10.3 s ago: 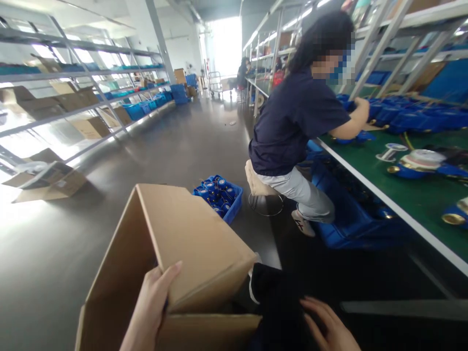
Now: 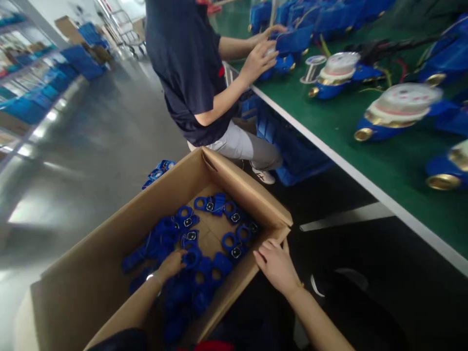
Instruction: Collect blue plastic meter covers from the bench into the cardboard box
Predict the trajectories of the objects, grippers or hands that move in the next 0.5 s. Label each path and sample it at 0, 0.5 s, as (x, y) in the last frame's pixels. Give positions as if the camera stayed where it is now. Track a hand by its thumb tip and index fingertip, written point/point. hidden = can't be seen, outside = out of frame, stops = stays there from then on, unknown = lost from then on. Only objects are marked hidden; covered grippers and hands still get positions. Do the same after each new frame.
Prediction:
bunch of blue meter covers: (195, 265) (205, 273)
left hand: (185, 263)/(191, 250) (207, 274)/(208, 260)

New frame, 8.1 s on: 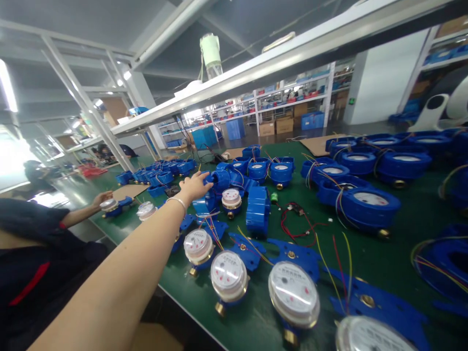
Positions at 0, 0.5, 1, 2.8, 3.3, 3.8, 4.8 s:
bunch of blue meter covers: (214, 181) (142, 220) hidden hidden hidden hidden hidden
bunch of blue meter covers: hidden hidden hidden (216, 150) (235, 173) (235, 173) hidden
left hand: (212, 184)/(208, 174) outside unknown

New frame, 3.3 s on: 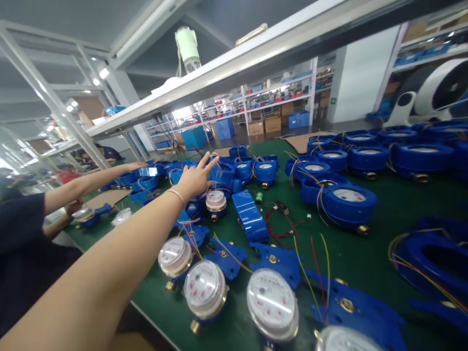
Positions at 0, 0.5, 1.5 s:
left hand: (212, 183)/(217, 159) outside unknown

